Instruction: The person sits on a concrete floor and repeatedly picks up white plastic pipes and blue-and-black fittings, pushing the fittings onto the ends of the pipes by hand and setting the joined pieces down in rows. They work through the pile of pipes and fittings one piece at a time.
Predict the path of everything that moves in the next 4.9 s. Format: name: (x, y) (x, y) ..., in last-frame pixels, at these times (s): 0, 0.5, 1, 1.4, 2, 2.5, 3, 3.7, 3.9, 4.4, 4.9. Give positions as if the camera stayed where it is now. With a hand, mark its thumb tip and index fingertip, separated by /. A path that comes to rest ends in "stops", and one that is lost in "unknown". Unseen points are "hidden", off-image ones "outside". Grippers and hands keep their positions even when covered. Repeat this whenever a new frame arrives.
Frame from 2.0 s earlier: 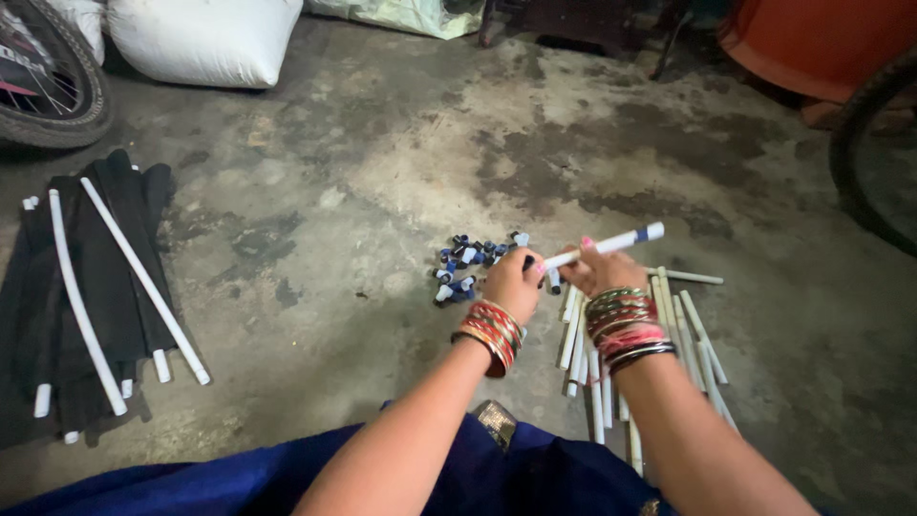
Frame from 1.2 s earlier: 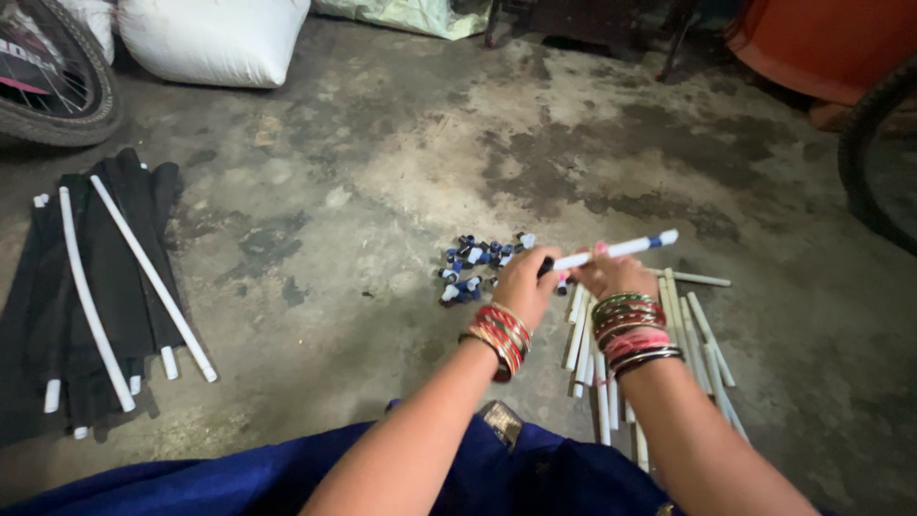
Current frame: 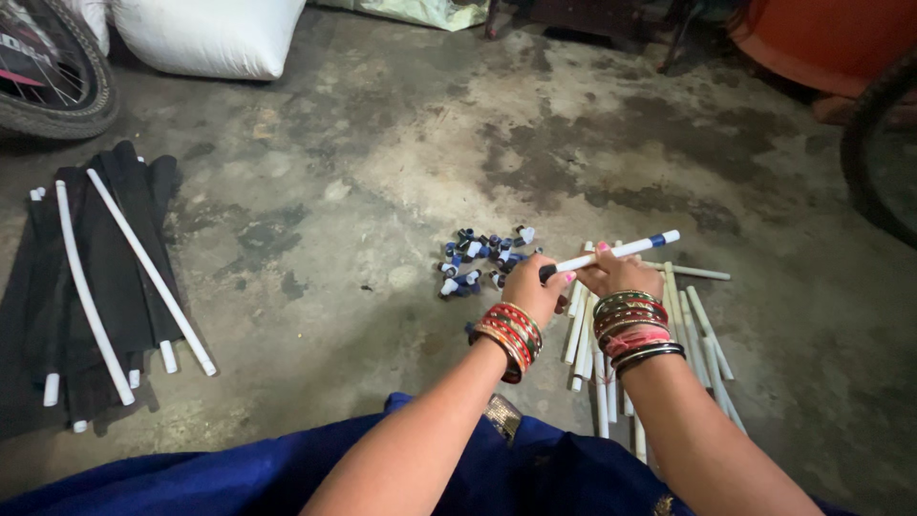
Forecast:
white pipe with blue band: (616, 252) (614, 260) (530, 229) (383, 263) (362, 276) stops
black pipe fitting: (547, 272) (554, 273) (481, 272) (365, 303) (344, 319) stops
white plastic pipe: hidden hidden hidden hidden hidden hidden hidden hidden hidden (645, 287) (690, 211)
black pipe fitting: hidden hidden hidden hidden hidden hidden (536, 300) (543, 306) (542, 306) (547, 283) (561, 251)
left hand: (569, 276)/(555, 273) (571, 283)/(555, 260) (497, 270)/(494, 261) (369, 304)/(364, 295) (419, 294)/(418, 271) (497, 340)/(506, 338) (538, 309)/(539, 296) (545, 316)/(547, 304) (540, 316)/(546, 304) (562, 292)/(557, 269) (573, 258)/(579, 228)
right hand: (608, 240)/(603, 254) (601, 256)/(602, 256) (580, 266)/(580, 258) (589, 287)/(572, 284) (592, 307)/(575, 303) (596, 317)/(577, 315) (647, 358)/(646, 352) (607, 375)/(634, 370) (601, 371)/(629, 379) (618, 304)/(614, 307) (639, 223)/(636, 216)

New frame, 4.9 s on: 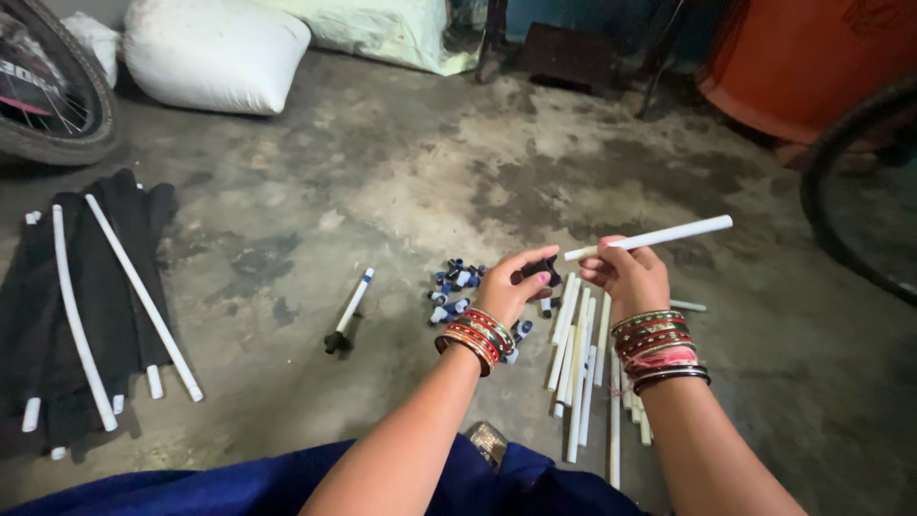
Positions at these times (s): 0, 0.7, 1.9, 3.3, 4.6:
white plastic pipe: (649, 238) (652, 242) (650, 240) (645, 251) (622, 264)
black pipe fitting: (537, 271) (545, 262) (561, 278) (564, 283) (555, 296)
left hand: (547, 277)/(553, 251) (557, 264)/(563, 240) (555, 260)/(572, 258) (583, 281)/(587, 281) (572, 301)/(567, 299)
right hand: (606, 248)/(603, 242) (596, 245)/(594, 240) (632, 235)/(633, 231) (625, 251)/(626, 245) (601, 268)/(601, 260)

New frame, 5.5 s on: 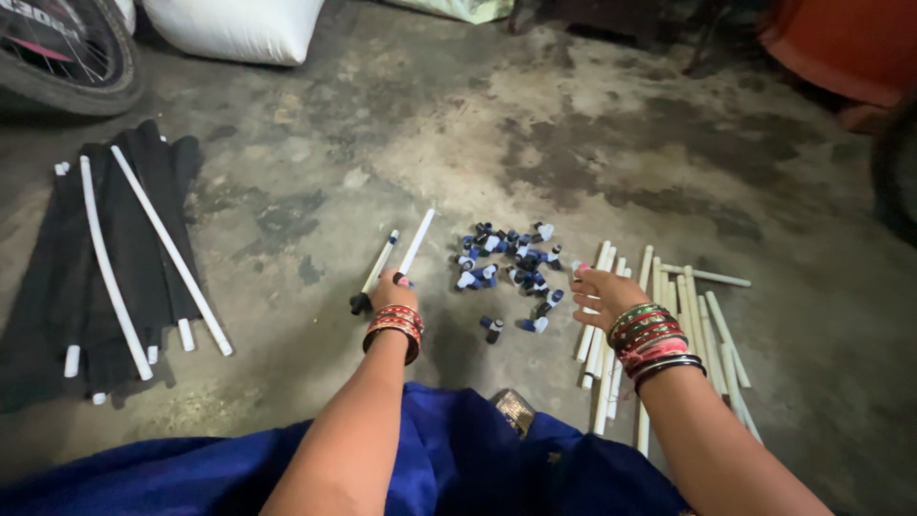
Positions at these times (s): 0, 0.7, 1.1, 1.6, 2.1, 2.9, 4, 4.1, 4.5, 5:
black pipe fitting: (398, 278) hidden hidden (417, 289) (417, 289) (417, 289) (417, 289) (417, 289) (417, 289) hidden
white plastic pipe: hidden hidden hidden hidden hidden (742, 399) (742, 399) (742, 399) (747, 391) (731, 270)
blue-and-black pipe fitting: hidden hidden (478, 217) (550, 243) (562, 255) (572, 266) (580, 276) (579, 275) (577, 260) (576, 200)
left hand: (402, 277)/(399, 277) (455, 244)/(468, 221) (473, 235)/(477, 230) (555, 243)/(551, 232) (569, 260)/(557, 243) (582, 273)/(570, 255) (590, 282)/(578, 264) (589, 281)/(576, 264) (587, 265)/(573, 246) (569, 192)/(583, 174)
right hand: (586, 271)/(577, 275) (577, 274)/(570, 277) (625, 276)/(614, 273) (659, 288)/(638, 283) (576, 301)/(582, 283) (652, 300)/(690, 289) (699, 369)/(712, 358) (700, 379)/(719, 378) (708, 328)/(710, 320) (649, 239)/(639, 212)

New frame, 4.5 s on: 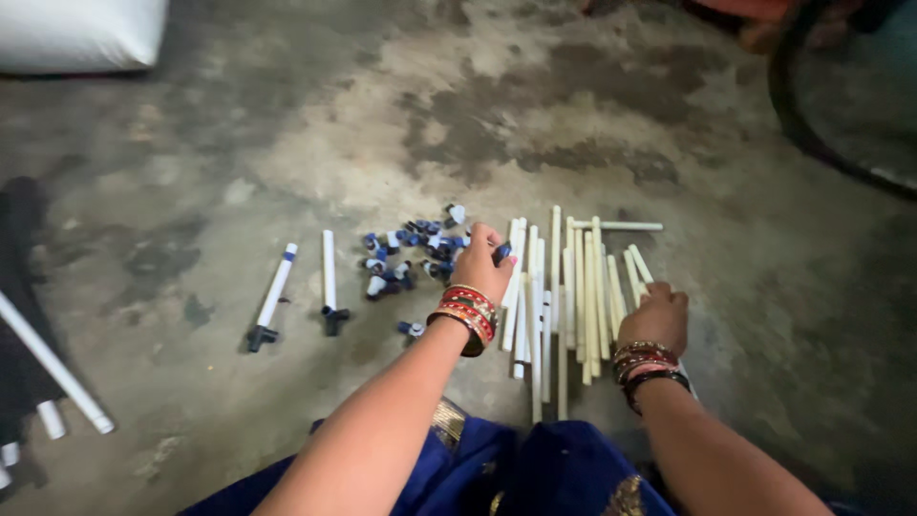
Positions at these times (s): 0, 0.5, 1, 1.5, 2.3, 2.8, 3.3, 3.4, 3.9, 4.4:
white plastic pipe: (683, 376) (614, 291) (646, 339) (652, 345) (596, 305) (581, 280) (572, 303) (562, 276) (565, 280) (537, 269)
blue-and-black pipe fitting: (502, 254) (485, 197) (489, 215) (474, 260) (457, 234) (434, 233) (467, 243) (449, 226) (444, 239) (409, 223)
left hand: (513, 258)/(495, 240) (476, 186)/(488, 163) (486, 223)/(490, 182) (484, 230)/(504, 212) (481, 221)/(494, 213) (458, 216)/(475, 209) (484, 232)/(501, 222) (472, 213)/(488, 202) (462, 232)/(480, 221) (434, 222)/(440, 196)
right hand: (645, 300)/(647, 291) (558, 234)/(543, 206) (539, 251)/(526, 225) (539, 254)/(532, 234) (552, 252)/(552, 231) (534, 241)/(533, 221) (542, 221)/(532, 242) (539, 233)/(540, 214) (547, 241)/(549, 225) (526, 248)/(520, 215)

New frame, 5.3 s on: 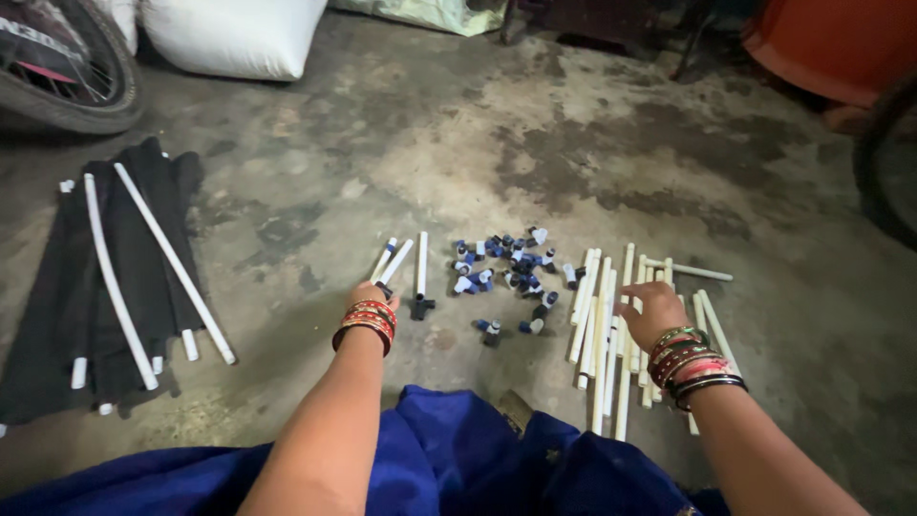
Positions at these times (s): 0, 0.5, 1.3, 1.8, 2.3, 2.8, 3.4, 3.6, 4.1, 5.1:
blue-and-black pipe fitting: (383, 290) (388, 297) (398, 311) stops
white plastic pipe: hidden hidden (618, 368) (622, 367) (619, 358) (605, 304) (600, 297) (617, 297) (638, 298) (625, 291)
left hand: (381, 287)/(378, 287) (389, 282)/(379, 273) (534, 293)/(534, 268) (536, 298)/(537, 276) (532, 298)/(533, 278) (485, 287)/(493, 273) (472, 299)/(482, 285) (464, 293)/(472, 271) (536, 272)/(548, 250) (493, 289)/(509, 274)
right hand: (621, 307)/(624, 291) (635, 324)/(636, 312) (631, 355)/(624, 341) (610, 358)/(620, 361) (614, 342)/(619, 351) (610, 305)/(602, 309) (594, 302)/(594, 301) (608, 300)/(609, 296) (628, 296)/(630, 296) (615, 290)/(615, 288)

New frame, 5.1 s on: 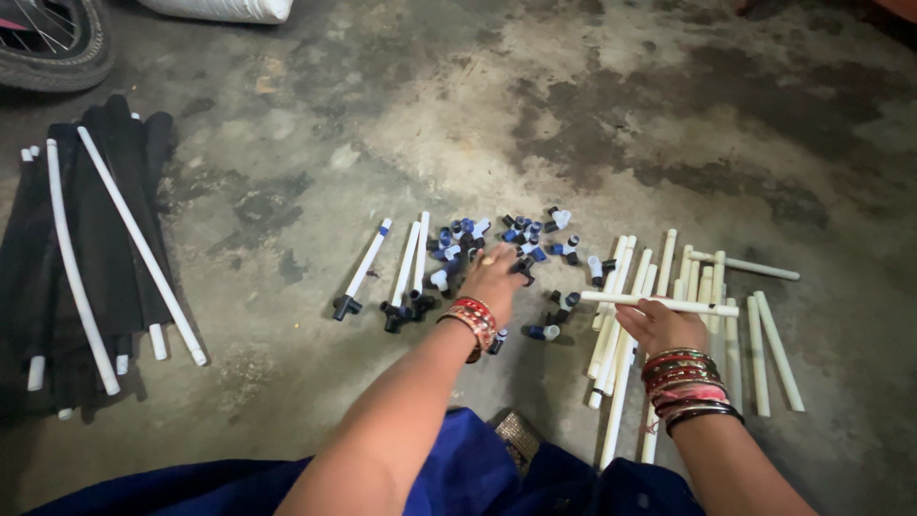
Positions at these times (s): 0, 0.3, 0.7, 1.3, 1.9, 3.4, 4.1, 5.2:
white plastic pipe: (661, 304) (660, 295) (676, 294) (680, 294) (765, 257) (814, 285) (845, 266) (792, 298)
black pipe fitting: hidden hidden hidden (560, 264) (586, 208) (658, 273) (649, 253) (693, 287)
left hand: (504, 295)/(523, 278) (529, 271)/(526, 275) (553, 288)/(571, 269) (553, 273)/(561, 256) (591, 195)/(592, 176) (668, 290)/(683, 261) (675, 273)/(680, 260) (685, 312)/(710, 286)
right hand: (649, 304)/(649, 299) (650, 297)/(651, 289) (664, 293)/(663, 287) (667, 293)/(669, 288) (746, 256)/(749, 247) (772, 255)/(761, 261) (826, 241)/(835, 238) (771, 259)/(765, 253)

